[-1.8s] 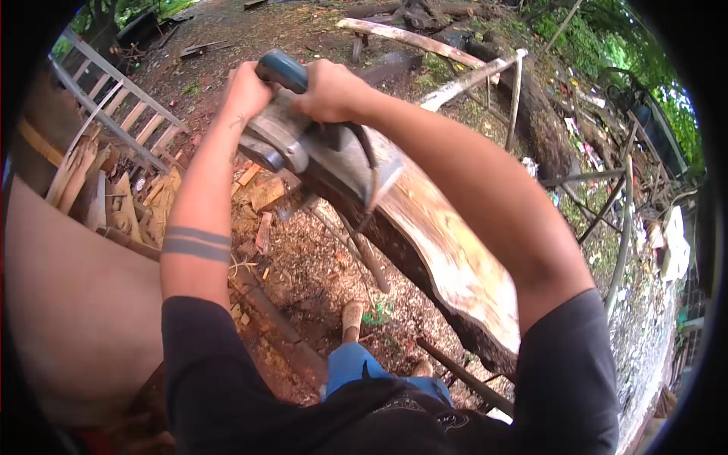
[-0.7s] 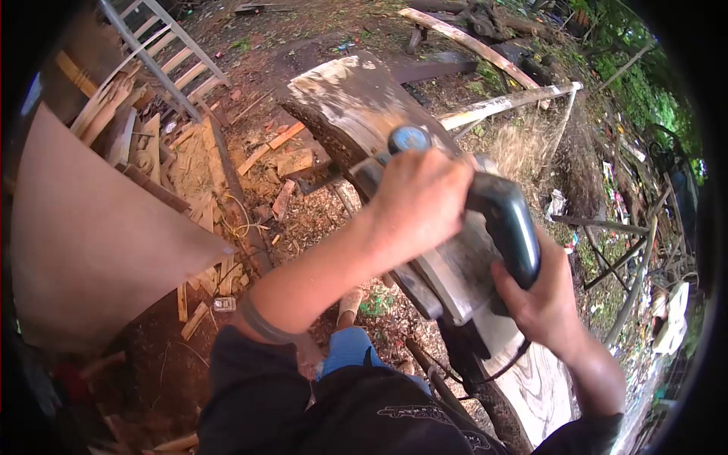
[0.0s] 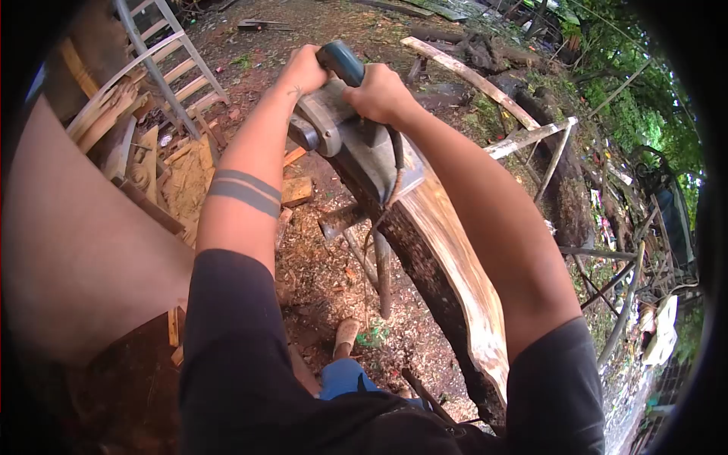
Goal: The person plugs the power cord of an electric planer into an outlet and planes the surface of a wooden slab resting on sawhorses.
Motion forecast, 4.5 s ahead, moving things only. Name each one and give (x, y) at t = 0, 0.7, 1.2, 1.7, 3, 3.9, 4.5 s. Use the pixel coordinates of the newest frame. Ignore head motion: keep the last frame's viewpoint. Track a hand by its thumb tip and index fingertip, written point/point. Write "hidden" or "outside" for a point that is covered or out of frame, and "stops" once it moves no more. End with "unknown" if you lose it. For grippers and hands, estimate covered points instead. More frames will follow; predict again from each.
gray and teal corded electric planer: (350, 123) (553, 399) (507, 250) (395, 111) (524, 275) (412, 125) (565, 454)
left hand: (330, 73)/(332, 64) (568, 396)/(579, 381) (512, 213)/(520, 199) (387, 63)/(390, 56) (526, 242)/(542, 224) (401, 70)/(410, 59) (584, 427)/(597, 420)
right hand: (351, 99)/(366, 92) (571, 431)/(588, 408) (546, 263)/(550, 245) (407, 80)/(418, 81) (559, 292)/(566, 280) (427, 99)/(435, 94) (578, 451)/(582, 440)

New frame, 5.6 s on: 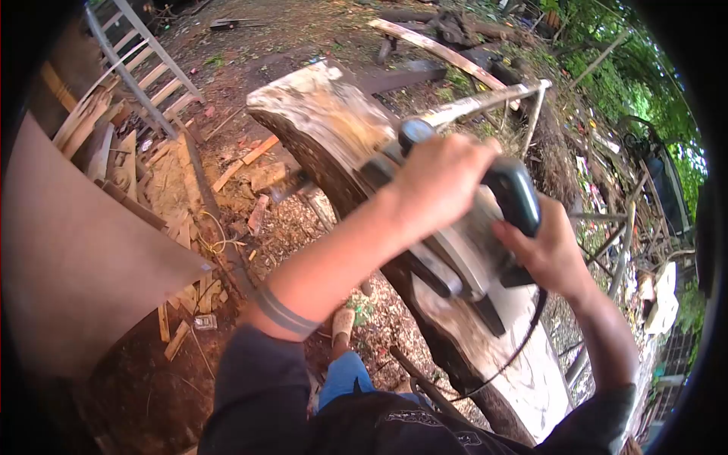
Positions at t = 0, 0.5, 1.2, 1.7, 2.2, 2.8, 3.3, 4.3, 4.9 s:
gray and teal corded electric planer: (461, 230) (329, 95) (562, 454) (543, 412) (381, 180) (484, 305) outside (533, 391) outside
left hand: (469, 172)/(489, 157) (306, 46)/(306, 36) (570, 433)/(580, 422) (555, 386)/(567, 372) (360, 102)/(366, 84) (485, 253)/(477, 242) outside (557, 344)/(562, 328) outside/(583, 450)
right hand: (498, 227)/(509, 213) (308, 50)/(320, 22) outside/(602, 429) (568, 423)/(597, 385) (379, 130)/(395, 77) (527, 303)/(545, 244) outside/(599, 447) (569, 408)/(597, 369) outside

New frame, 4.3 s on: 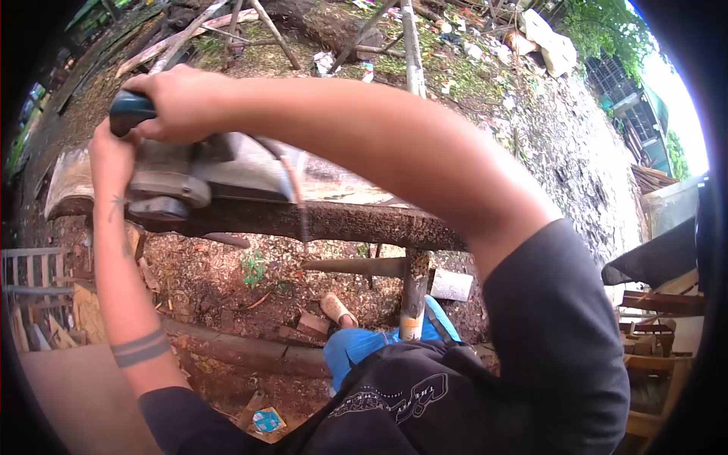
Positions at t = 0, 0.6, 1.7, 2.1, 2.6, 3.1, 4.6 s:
gray and teal corded electric planer: (188, 165) (486, 209) (177, 166) (301, 179) (562, 241) (361, 189) (426, 136)
left hand: (134, 127)/(129, 117) (428, 145)/(420, 134) (126, 130)/(118, 122) (215, 134)/(209, 115) (552, 212)/(551, 194) (278, 135)/(265, 115) (376, 93)/(373, 67)
right hand: (141, 138)/(135, 91) (504, 176)/(482, 112) (124, 136)/(114, 93) (264, 135)/(229, 67) (589, 231)/(590, 183) (354, 149)/(311, 78) (450, 105)/(421, 43)

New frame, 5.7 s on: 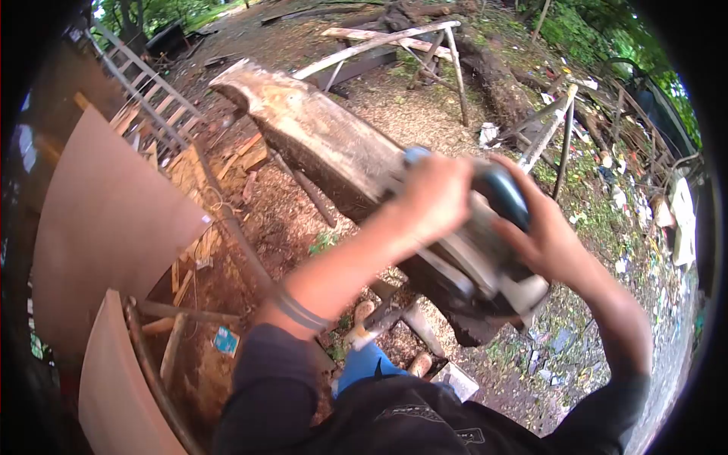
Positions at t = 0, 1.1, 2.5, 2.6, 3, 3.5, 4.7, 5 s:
gray and teal corded electric planer: (472, 237) (282, 107) (308, 145) (288, 124) (253, 97) (342, 156) (288, 86) (278, 79)
left hand: (461, 187)/(465, 174) (269, 74)/(270, 67) (306, 115)/(307, 108) (281, 95)/(282, 89) (243, 70)/(241, 65) (336, 125)/(344, 111) (287, 62)/(290, 55) (268, 54)/(270, 46)
right hand: (500, 220)/(498, 155) (265, 75)/(268, 55) (315, 126)/(313, 89) (283, 101)/(282, 73) (236, 73)/(241, 54) (352, 141)/(347, 93) (287, 64)/(289, 44) (260, 56)/(268, 40)

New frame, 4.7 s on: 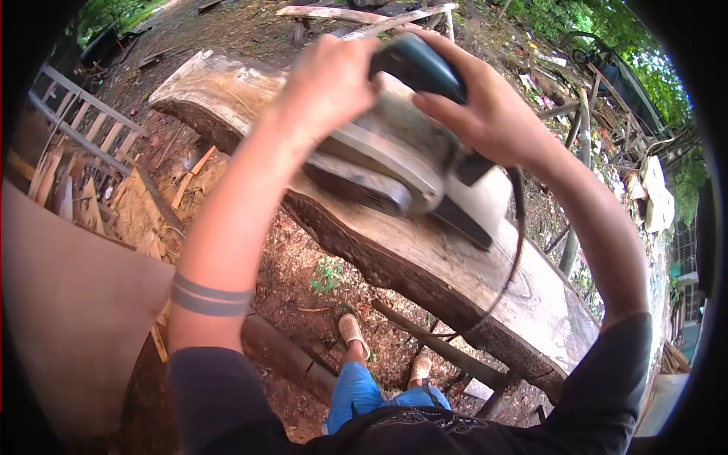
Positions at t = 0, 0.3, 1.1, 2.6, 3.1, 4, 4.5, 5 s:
gray and teal corded electric planer: (398, 148) (320, 100) (298, 100) (162, 78) (180, 96) (248, 75) (177, 60) (191, 62)
left hand: (377, 74)/(379, 58) (286, 40)/(287, 23) (266, 43)/(270, 37) (156, 55)/(161, 44) (166, 57)/(174, 43) (264, 48)/(267, 32) (167, 40)/(174, 26) (183, 36)/(193, 19)
right hand: (426, 99)/(416, 37) (288, 45)/(298, 9) (277, 51)/(282, 8) (154, 55)/(158, 35) (164, 61)/(169, 32) (281, 54)/(282, 13) (167, 40)/(172, 23) (184, 37)/(188, 14)

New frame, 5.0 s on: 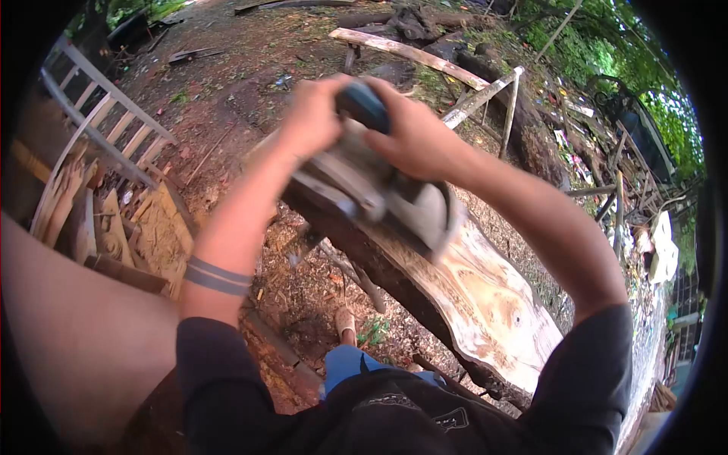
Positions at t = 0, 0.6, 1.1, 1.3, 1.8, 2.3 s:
gray and teal corded electric planer: (370, 176) (527, 353) (322, 203) (282, 175) (368, 256) (559, 401)
left hand: (341, 112)/(362, 88) (559, 352)/(568, 336) (318, 153)/(330, 132) (260, 115)/(270, 94) (326, 176)/(344, 146) (581, 393)/(593, 378)
right hand: (370, 135)/(367, 82) (565, 386)/(587, 339) (345, 183)/(339, 118) (271, 131)/(273, 88) (365, 216)/(360, 148) (585, 417)/(606, 383)

